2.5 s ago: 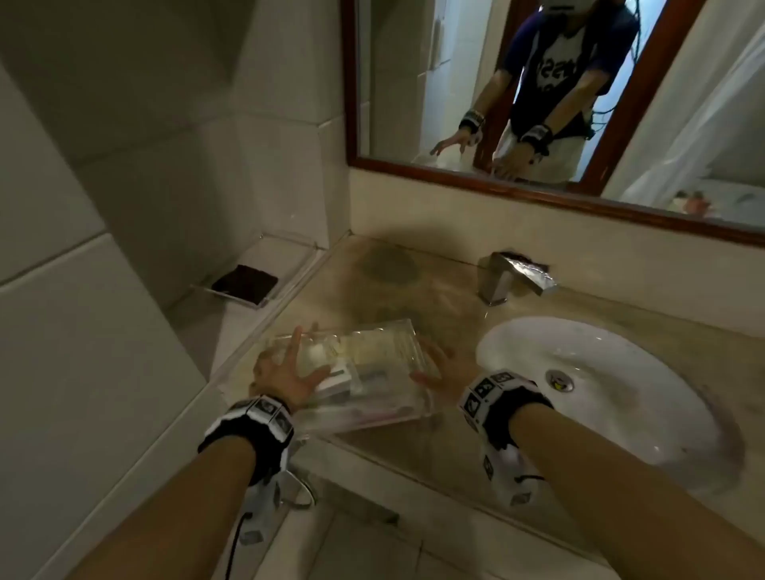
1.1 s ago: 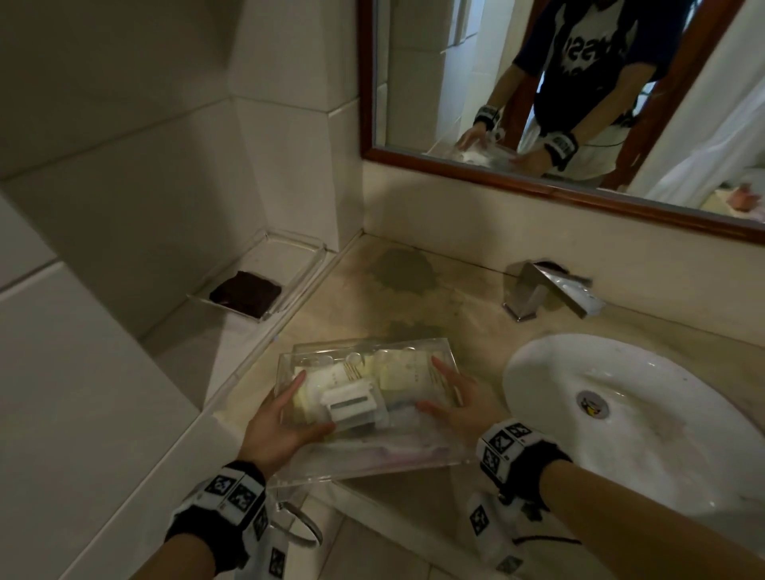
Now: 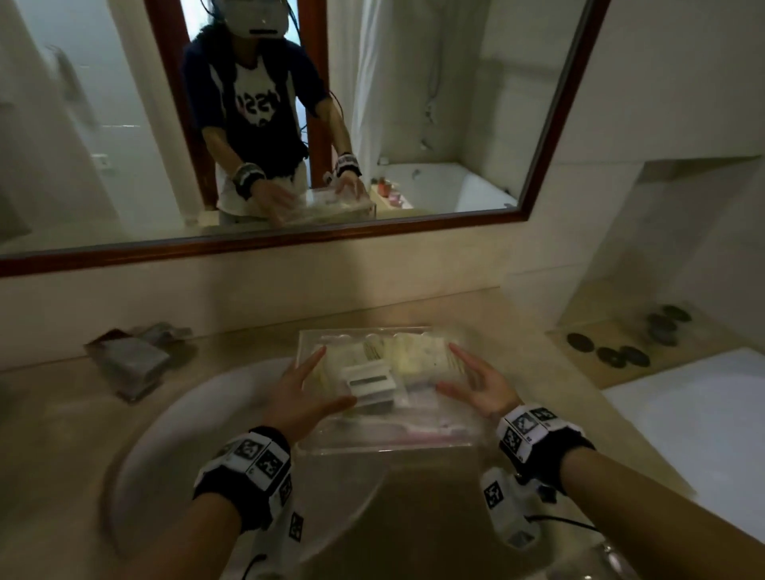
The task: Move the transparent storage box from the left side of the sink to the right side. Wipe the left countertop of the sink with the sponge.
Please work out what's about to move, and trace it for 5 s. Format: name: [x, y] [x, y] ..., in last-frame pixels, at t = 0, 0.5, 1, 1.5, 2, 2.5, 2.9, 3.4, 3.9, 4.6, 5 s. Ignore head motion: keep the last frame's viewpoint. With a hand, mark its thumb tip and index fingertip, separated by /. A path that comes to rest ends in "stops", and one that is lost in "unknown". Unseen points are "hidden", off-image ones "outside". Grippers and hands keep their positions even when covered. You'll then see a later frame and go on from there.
transparent storage box of toiletries: [385, 389] [492, 375] [501, 388] [483, 389] [483, 389] hidden hidden hidden hidden hidden hidden
left hand: [354, 400]/[327, 347] [465, 378]/[443, 336] [473, 394]/[443, 348] [397, 355]/[403, 348] [74, 470]/[90, 470] outside outside outside outside outside outside
right hand: [433, 387]/[447, 345] [529, 380]/[539, 353] [538, 399]/[545, 365] [484, 348]/[488, 353] [160, 449]/[181, 446] [22, 494]/[15, 456] [13, 488]/outside outside [32, 467]/[26, 418] [46, 466]/[38, 424] [43, 461]/[33, 404]

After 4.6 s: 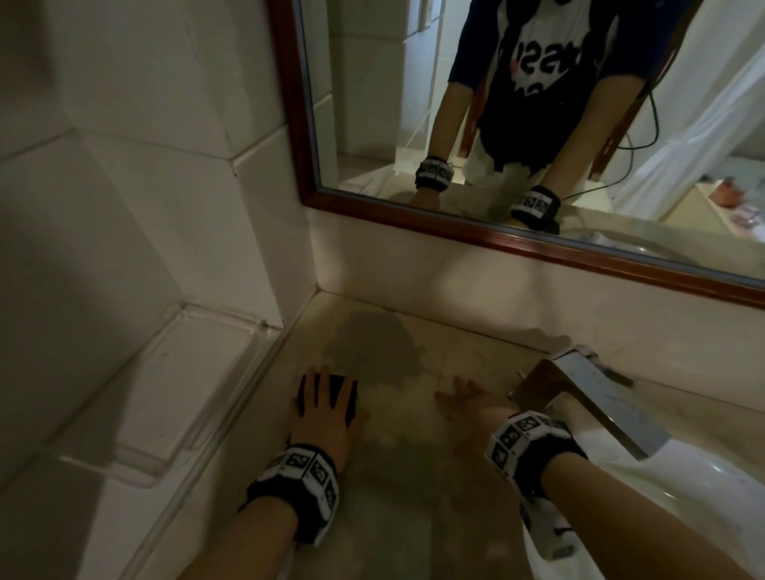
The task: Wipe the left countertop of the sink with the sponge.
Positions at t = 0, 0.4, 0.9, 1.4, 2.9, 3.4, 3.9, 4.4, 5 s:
dark brown sponge: [326, 397] [320, 386] [332, 341] [360, 381] [396, 349] [343, 309] [398, 383] [339, 344] [321, 382]
left hand: [373, 406]/[349, 373] [343, 380]/[347, 366] [357, 352]/[340, 323] [389, 400]/[381, 364] [396, 355]/[410, 331] [338, 318]/[344, 297] [390, 385]/[408, 361] [332, 354]/[346, 330] [328, 394]/[340, 378]
right hand: [454, 451]/[435, 391] [457, 448]/[440, 372] [458, 453]/[442, 374] [458, 453]/[443, 372] [460, 450]/[441, 372] [459, 453]/[440, 375] [462, 446]/[440, 370] [460, 450]/[442, 371] [471, 472]/[457, 410]

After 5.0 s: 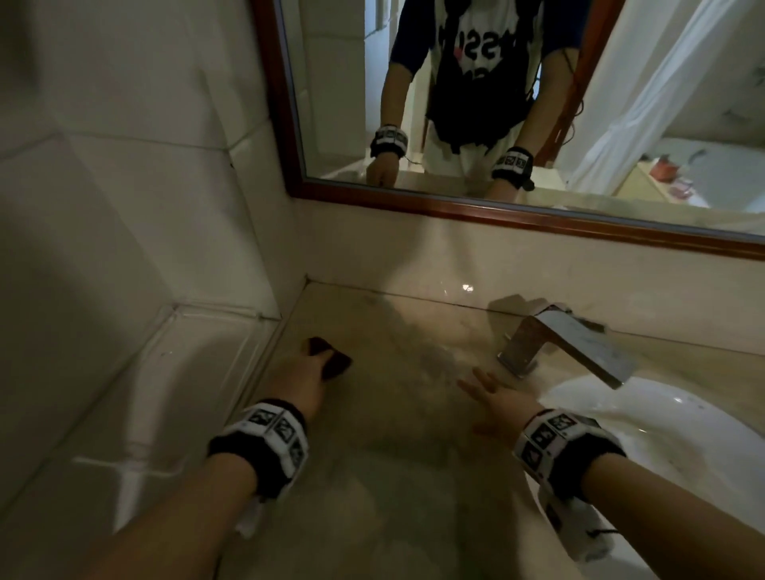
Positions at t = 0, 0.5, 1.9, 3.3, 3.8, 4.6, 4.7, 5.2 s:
dark brown sponge: [326, 360] [342, 450] [264, 545] outside outside outside outside [483, 579]
left hand: [336, 368]/[344, 355] [340, 476]/[351, 441] [276, 572]/[272, 518] outside outside outside/[318, 526] stops
right hand: [473, 425]/[454, 373] [484, 479]/[468, 428] outside/[517, 524] outside/[501, 509] outside/[462, 539] outside outside outside/[449, 562]

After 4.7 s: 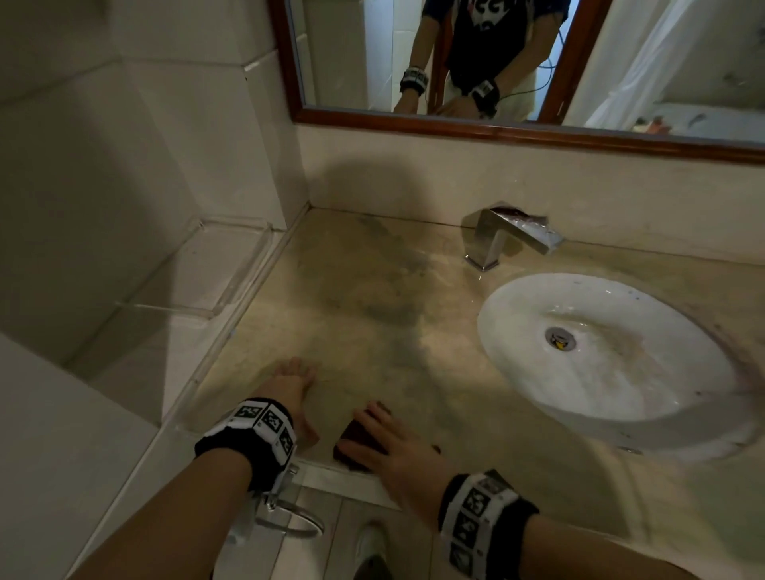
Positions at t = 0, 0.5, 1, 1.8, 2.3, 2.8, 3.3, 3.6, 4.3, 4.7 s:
dark brown sponge: [363, 444] [432, 384] [358, 394] [336, 377] [456, 333] [326, 340] [443, 317] [349, 311] [439, 303] [319, 282]
left hand: [315, 434]/[313, 358] [317, 435]/[313, 356] [307, 419]/[307, 338] [304, 412]/[308, 336] [303, 419]/[309, 341] [302, 356]/[296, 296] [313, 352]/[307, 283] [308, 344]/[293, 286] [314, 354]/[291, 280] [290, 303]/[282, 272]
right hand: [377, 468]/[349, 449] [446, 396]/[408, 375] [360, 411]/[334, 387] [327, 401]/[312, 375] [449, 343]/[437, 318] [329, 361]/[308, 336] [434, 323]/[429, 301] [347, 323]/[337, 295] [428, 315]/[429, 290] [318, 294]/[308, 271]

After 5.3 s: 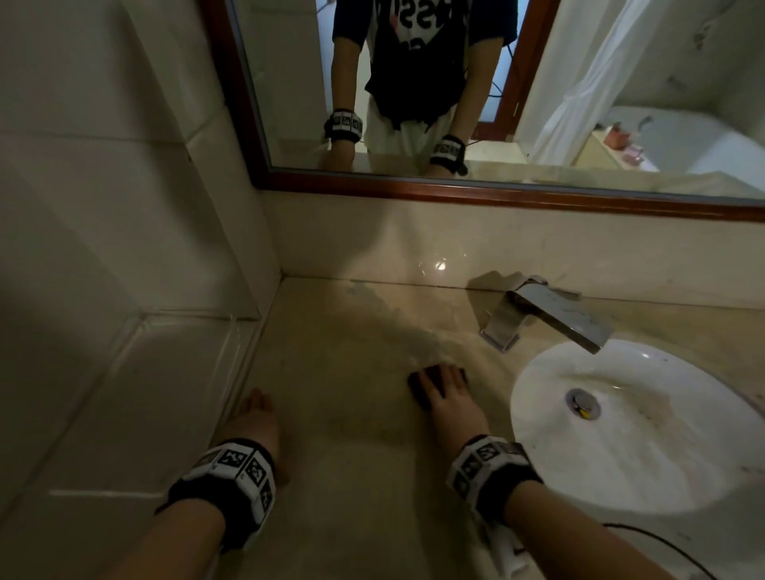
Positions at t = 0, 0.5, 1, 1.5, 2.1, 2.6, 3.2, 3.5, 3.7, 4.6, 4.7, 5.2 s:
dark brown sponge: [435, 385] [446, 363] [378, 402] [384, 388] [346, 284] [356, 296] [417, 348] [348, 281] [349, 285] [431, 292] [437, 296] [472, 345]
left hand: [287, 452]/[250, 386] [338, 397]/[317, 361] [375, 386]/[374, 377] [400, 419]/[399, 366] [352, 296]/[353, 265] [358, 305]/[367, 282] [409, 356]/[428, 332] [359, 286]/[357, 271] [362, 298]/[358, 280] [431, 303]/[436, 288] [437, 309]/[443, 291] [471, 357]/[483, 338]
right hand: [422, 411]/[414, 366] [444, 386]/[435, 340] [383, 384]/[380, 366] [462, 393]/[461, 349] [463, 390]/[461, 351] [462, 387]/[462, 350] [464, 391]/[464, 352] [463, 393]/[461, 353] [465, 392]/[462, 352] [494, 389]/[491, 356] [495, 388]/[491, 357] [500, 403]/[495, 377]

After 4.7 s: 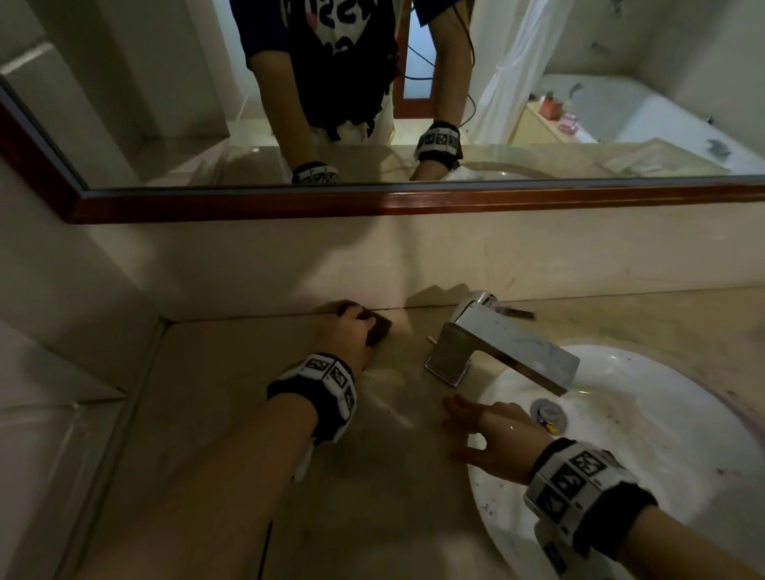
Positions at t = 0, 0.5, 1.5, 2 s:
dark brown sponge: [367, 325] [413, 388] [390, 426] [434, 457]
left hand: [368, 344]/[375, 317] [412, 406]/[426, 376] [397, 460]/[404, 404] [437, 480]/[445, 438]
right hand: [445, 445]/[439, 398] [453, 467]/[445, 424] [496, 474]/[480, 452] [505, 448]/[489, 435]

